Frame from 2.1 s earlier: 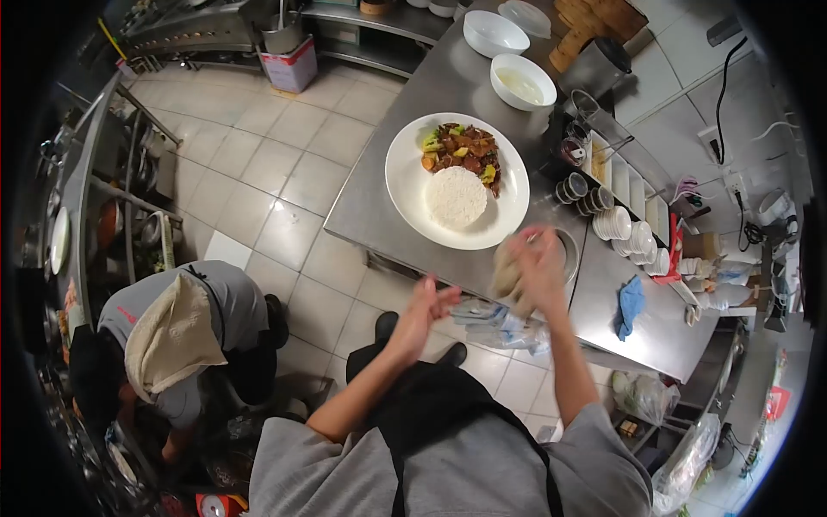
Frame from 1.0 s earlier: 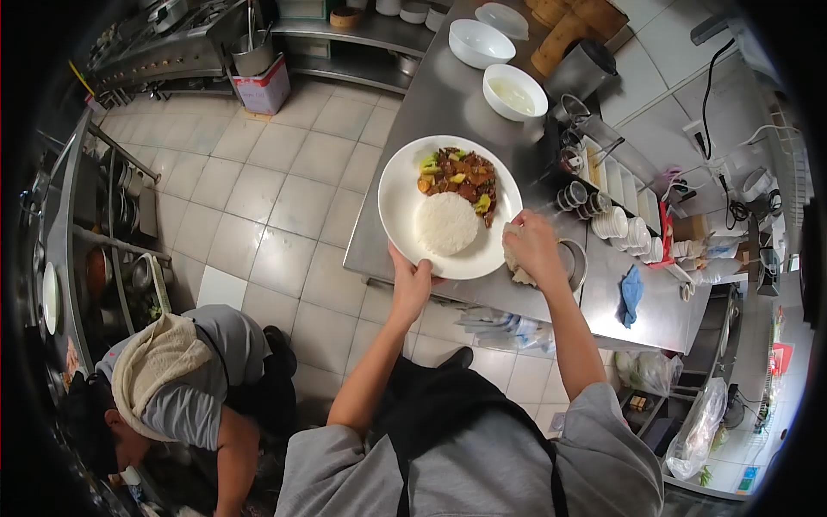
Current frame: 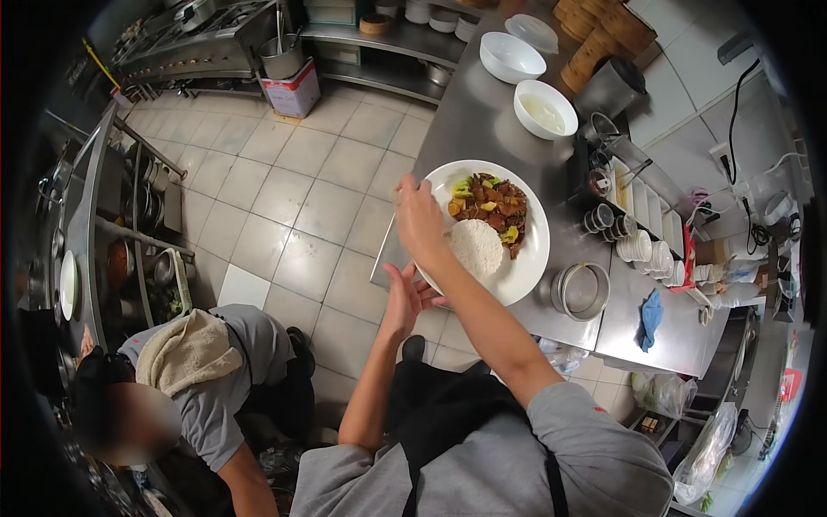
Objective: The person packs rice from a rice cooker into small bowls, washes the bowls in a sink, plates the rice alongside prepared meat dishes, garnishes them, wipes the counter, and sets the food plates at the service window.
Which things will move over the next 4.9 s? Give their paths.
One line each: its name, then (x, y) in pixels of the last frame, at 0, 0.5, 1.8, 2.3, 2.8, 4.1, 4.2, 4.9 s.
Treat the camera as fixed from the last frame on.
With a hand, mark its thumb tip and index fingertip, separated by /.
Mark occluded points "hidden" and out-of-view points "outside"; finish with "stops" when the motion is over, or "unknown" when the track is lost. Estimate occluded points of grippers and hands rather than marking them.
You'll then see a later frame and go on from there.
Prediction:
white plate of rice and stir-fried meat: (478, 234) (480, 233) (460, 242) (475, 247) (475, 247) (635, 344) (664, 345) (711, 355)
beige cloth: (485, 219) (413, 294) (562, 219) (530, 344) (560, 217) (676, 391) (668, 380) (703, 386)
left hand: (387, 264)/(429, 255) (389, 270)/(407, 255) (396, 244)/(391, 223) (486, 326)/(508, 320) (414, 294)/(407, 278) (562, 403)/(551, 364) (607, 401)/(597, 364) (693, 369)/(692, 354)
right hand: (394, 201)/(402, 188) (420, 305)/(419, 291) (541, 202)/(544, 197) (549, 317)/(534, 320) (566, 227)/(563, 212) (692, 396)/(692, 376) (682, 386)/(683, 367) (703, 394)/(709, 377)

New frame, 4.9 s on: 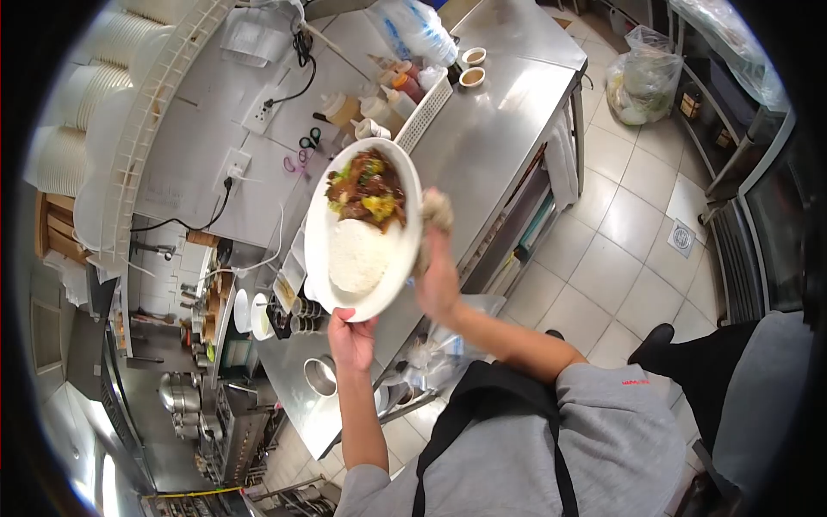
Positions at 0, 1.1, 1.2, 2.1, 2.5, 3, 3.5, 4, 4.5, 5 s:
white plate of rice and stir-fried meat: (363, 229) (457, 190) (459, 189) (471, 160) (467, 159) stops
beige cloth: (434, 217) (525, 183) (521, 208) (519, 194) (467, 224) (412, 217) (390, 220) (394, 231) stops
seasoning shaker bottle with white top: (371, 131) (371, 131) (371, 131) (371, 131) (371, 131) (371, 131) (365, 132) (405, 109) (355, 116) (369, 139)
left hand: (349, 311)/(352, 287) (456, 239)/(466, 226) (461, 238)/(468, 226) (423, 206)/(437, 208) (420, 203)/(435, 203) (398, 214)/(390, 207) (391, 220)/(374, 215) (445, 217)/(437, 215) (450, 200)/(434, 198) (338, 396)/(348, 399)
right hand: (441, 225)/(420, 202) (519, 190)/(507, 184) (508, 211)/(504, 207) (526, 169)/(510, 169) (478, 211)/(471, 204) (380, 149)/(393, 129) (372, 134)/(360, 113) (411, 118)/(399, 121) (355, 129)/(351, 107) (370, 151)/(363, 123)

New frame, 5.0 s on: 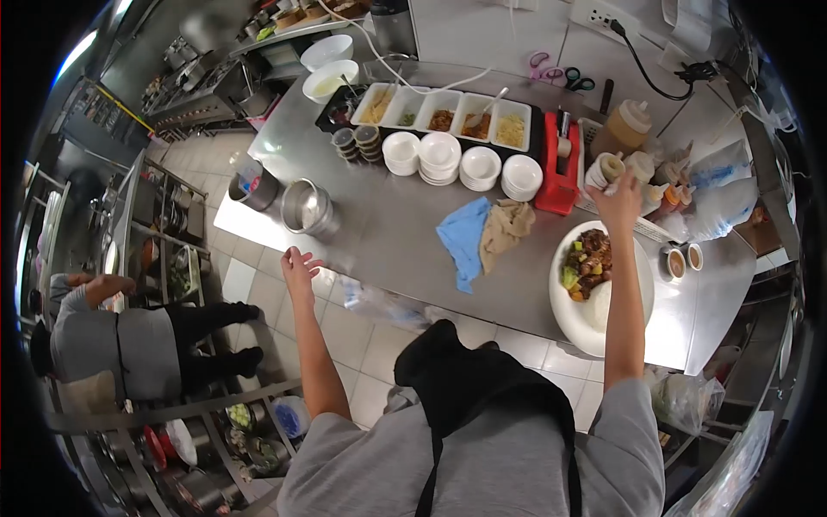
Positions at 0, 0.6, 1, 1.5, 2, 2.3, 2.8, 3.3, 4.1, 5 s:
beige cloth: (505, 229) (428, 208) (281, 231) (482, 315) (688, 338) (724, 315) hidden hidden (782, 385) hidden
blue cloth: (463, 238) (395, 234) (322, 259) (525, 316) (679, 353) (720, 321) (686, 427) (751, 350) (782, 380) (776, 398)
stack of small metal bowls: (308, 208) (306, 213) (279, 173) (436, 195) (683, 318) (714, 341) (752, 335) (767, 312) (790, 347) (759, 382)
left hand: (293, 246)/(296, 248) (292, 224)/(293, 218) (260, 176)/(264, 166) (426, 180)/(438, 168) (697, 309)/(697, 295) (724, 334)/(722, 327) (758, 326)/(757, 318) (766, 308)/(765, 304) (792, 343)/(792, 343) (762, 376)/(762, 378)
right hand: (595, 186)/(627, 172) (393, 244)/(397, 221) (289, 261)/(284, 252) (488, 353)/(486, 341) (685, 363)/(692, 354) (725, 332)/(727, 325) (699, 420)/(694, 422) (759, 338)/(755, 340) unknown

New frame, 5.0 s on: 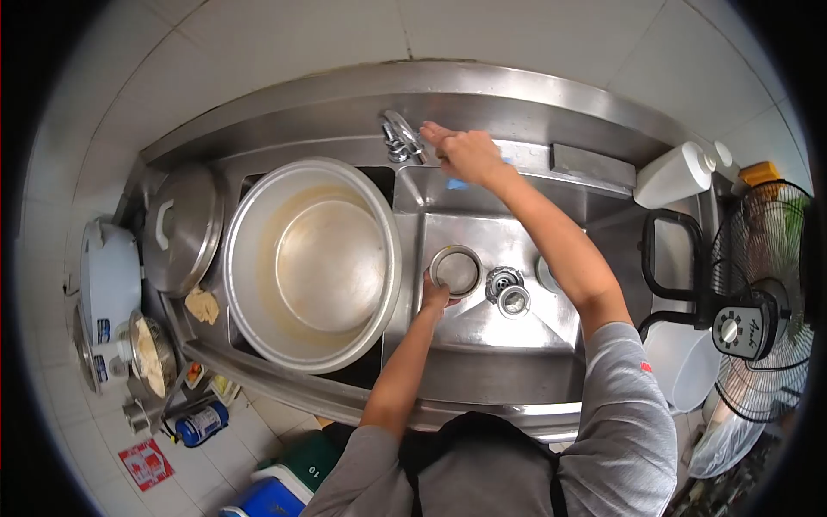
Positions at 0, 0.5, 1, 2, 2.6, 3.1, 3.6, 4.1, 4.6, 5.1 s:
blue cloth: (457, 182) (512, 286) (446, 237) hidden hidden (471, 247) (462, 237) (455, 261) (498, 276) (463, 263)
left hand: (447, 288)/(435, 266) (461, 276)/(450, 266) (450, 224)/(463, 229) (511, 248)/(513, 257) (449, 227)/(457, 239) (473, 246)/(469, 238) (459, 239)/(461, 227) (449, 235)/(468, 246) (500, 273)/(499, 263) (499, 326)/(504, 321)
right hand: (446, 158)/(430, 132) (514, 261)/(519, 264) (443, 246)/(449, 240) (481, 249)/(492, 242) (440, 232)/(444, 233) (452, 147)/(454, 173) (463, 127)/(444, 137) (458, 254)/(465, 254) (515, 254)/(498, 256) (456, 287)/(455, 278)

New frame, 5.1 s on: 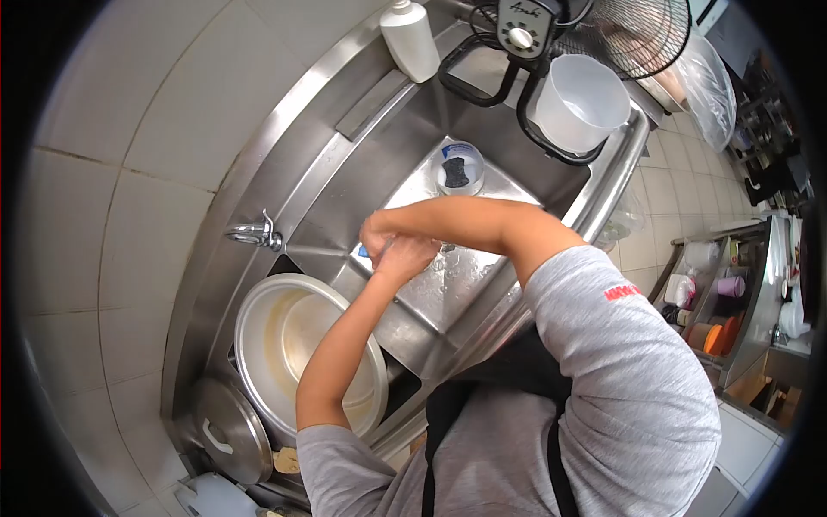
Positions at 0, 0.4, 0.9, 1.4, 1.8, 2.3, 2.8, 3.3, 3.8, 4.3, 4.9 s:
beige cloth: hidden hidden hidden (696, 224) (744, 238) (781, 228) (786, 234) (790, 239) (784, 230) stops
blue cloth: (366, 251) (374, 231) (551, 224) (698, 228) (744, 247) (776, 230) (786, 247) (785, 228) (787, 241) stops
left hand: (424, 254)/(426, 248) (447, 246)/(445, 237) (486, 243)/(474, 247) (698, 237)/(690, 227) (718, 225)/(722, 235) (786, 218)/(783, 221) (790, 230)/(789, 235) (784, 234)/(785, 241) (788, 234)/(785, 241) (791, 213)/(788, 217) (793, 217)/(791, 223)
right hand: (375, 267)/(372, 264) (384, 241)/(388, 236) (416, 245)/(417, 242) (711, 217)/(704, 213) (748, 235)/(732, 235) (782, 226)/(783, 229) (784, 239)/(786, 241) (793, 236)/(792, 241) stops

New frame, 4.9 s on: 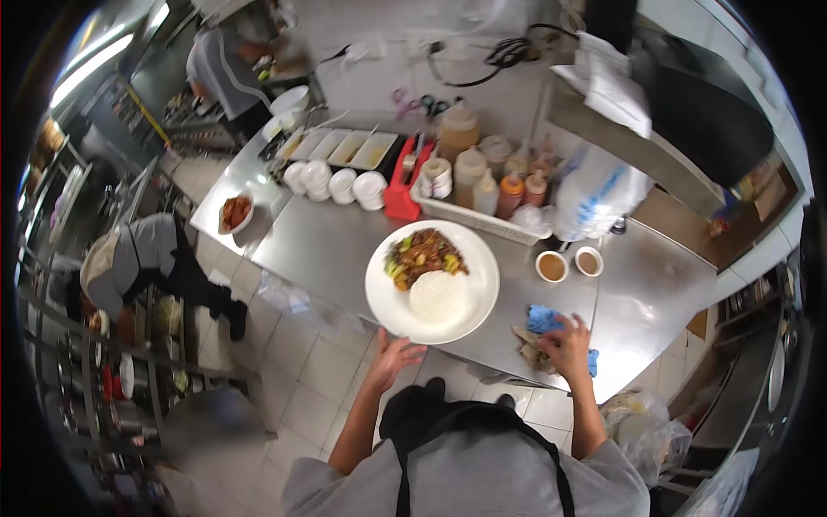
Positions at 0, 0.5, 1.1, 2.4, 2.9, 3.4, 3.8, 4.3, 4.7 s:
bunch of green garnish leaves: hidden hidden hidden (59, 364) (51, 365) (50, 360) (54, 303) (217, 202) (225, 208)
left hand: (406, 339)/(394, 323) (333, 425)/(331, 419) (244, 475)/(244, 475) (217, 485)/(221, 488) (219, 486)/(223, 489) (208, 469)/(212, 471) (208, 448)/(211, 449) (188, 348)/(191, 346) (189, 306)/(193, 303)
right hand: (544, 341)/(550, 334) (306, 408)/(301, 402) (117, 381)/(114, 377) (59, 367)/(57, 367) (53, 365)/(51, 363) (50, 360)/(48, 357) (54, 302)/(54, 299) (219, 201)/(218, 196) (225, 201)/(228, 196)

